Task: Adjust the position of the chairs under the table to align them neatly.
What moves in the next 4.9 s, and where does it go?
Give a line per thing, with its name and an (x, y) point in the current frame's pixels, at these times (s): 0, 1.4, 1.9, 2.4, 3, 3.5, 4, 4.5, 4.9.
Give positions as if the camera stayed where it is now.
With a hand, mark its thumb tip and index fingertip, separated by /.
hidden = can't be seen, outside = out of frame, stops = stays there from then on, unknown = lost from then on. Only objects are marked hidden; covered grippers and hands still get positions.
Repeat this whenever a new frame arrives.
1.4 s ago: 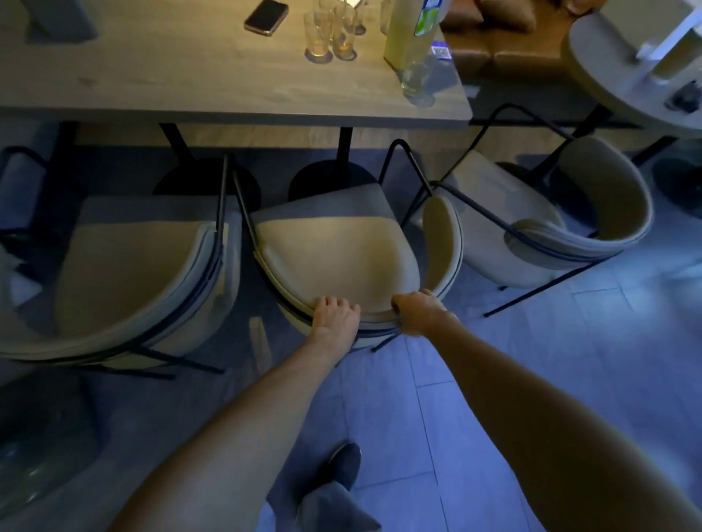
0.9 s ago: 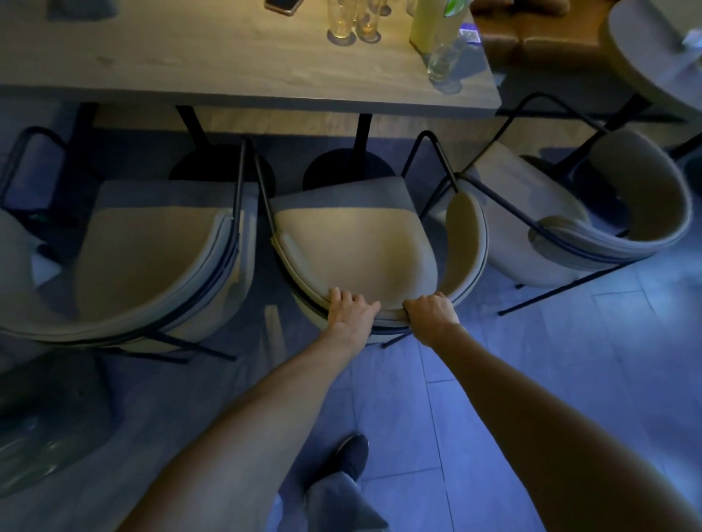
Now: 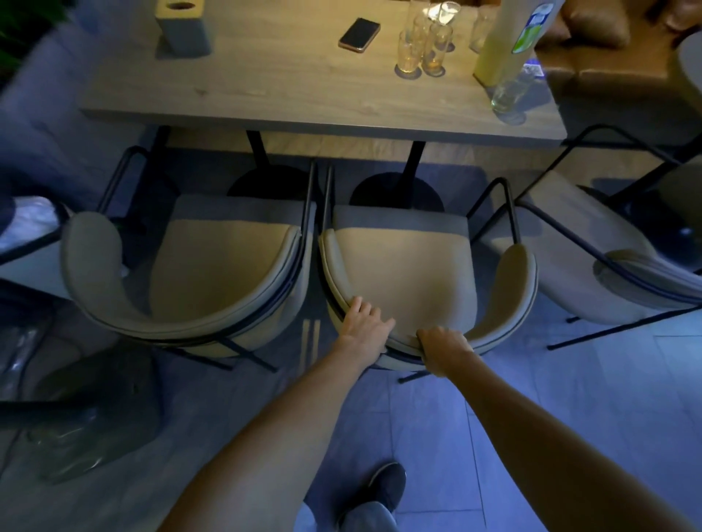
beige armchair with black metal frame: (598, 247) (598, 247) (598, 247) (598, 247) (598, 247) (598, 247) (615, 237) (627, 255) (632, 284)
left hand: (380, 338)/(383, 320) (407, 349)/(389, 317) (466, 352)/(446, 331) (581, 459)/(542, 405) outside outside outside outside (674, 337)/(681, 332)
right hand: (433, 353)/(426, 341) (419, 354)/(413, 341) (463, 355)/(455, 326) (562, 438)/(541, 389) outside outside outside outside outside

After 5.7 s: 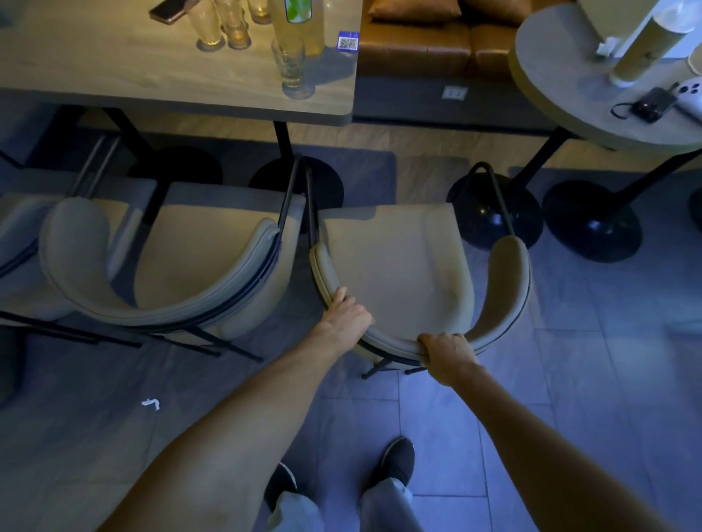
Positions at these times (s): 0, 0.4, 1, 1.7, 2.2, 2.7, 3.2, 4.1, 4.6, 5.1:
beige armchair with black metal frame: (406, 276) (398, 282) (395, 277) (394, 276) (396, 279) (392, 280) (392, 280) (396, 276) (402, 276) (407, 277)
left hand: (352, 315)/(369, 318) (328, 306)/(352, 309) (346, 323)/(360, 317) (355, 340)/(366, 307) (348, 345)/(369, 309) (242, 319)/(252, 298) (194, 310)/(198, 286) (243, 281)/(229, 280) stops
right hand: (425, 357)/(426, 343) (395, 352)/(400, 344) (395, 347)/(388, 340) (397, 344)/(388, 336) (394, 347)/(393, 335) (317, 309)/(320, 292) (248, 283)/(256, 255) (314, 289)/(308, 242) (315, 286)/(303, 241) (314, 285)/(303, 246)

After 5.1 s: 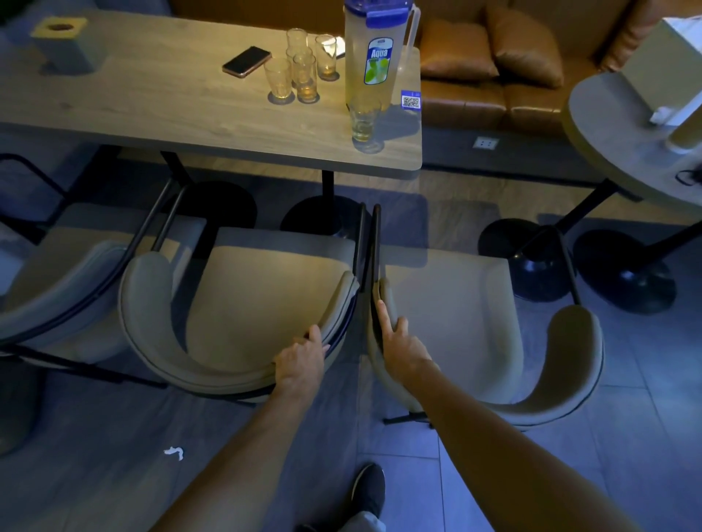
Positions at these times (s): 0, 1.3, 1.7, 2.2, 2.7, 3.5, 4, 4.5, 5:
left hand: (328, 339)/(311, 335) (248, 315)/(236, 311) (42, 316)/(47, 296) (15, 316)/(8, 299) (5, 322)/(16, 313) (12, 332)/(22, 318) (5, 332)/(18, 319) (8, 336)/(18, 322) (6, 344)/(12, 328)
right hand: (398, 346)/(385, 304) (310, 314)/(313, 266) (138, 334)/(164, 286) (82, 318)/(116, 283) (125, 326)/(136, 282) (122, 325)/(134, 279) (120, 321)/(133, 276) (125, 329)/(139, 285) (153, 363)/(169, 339)

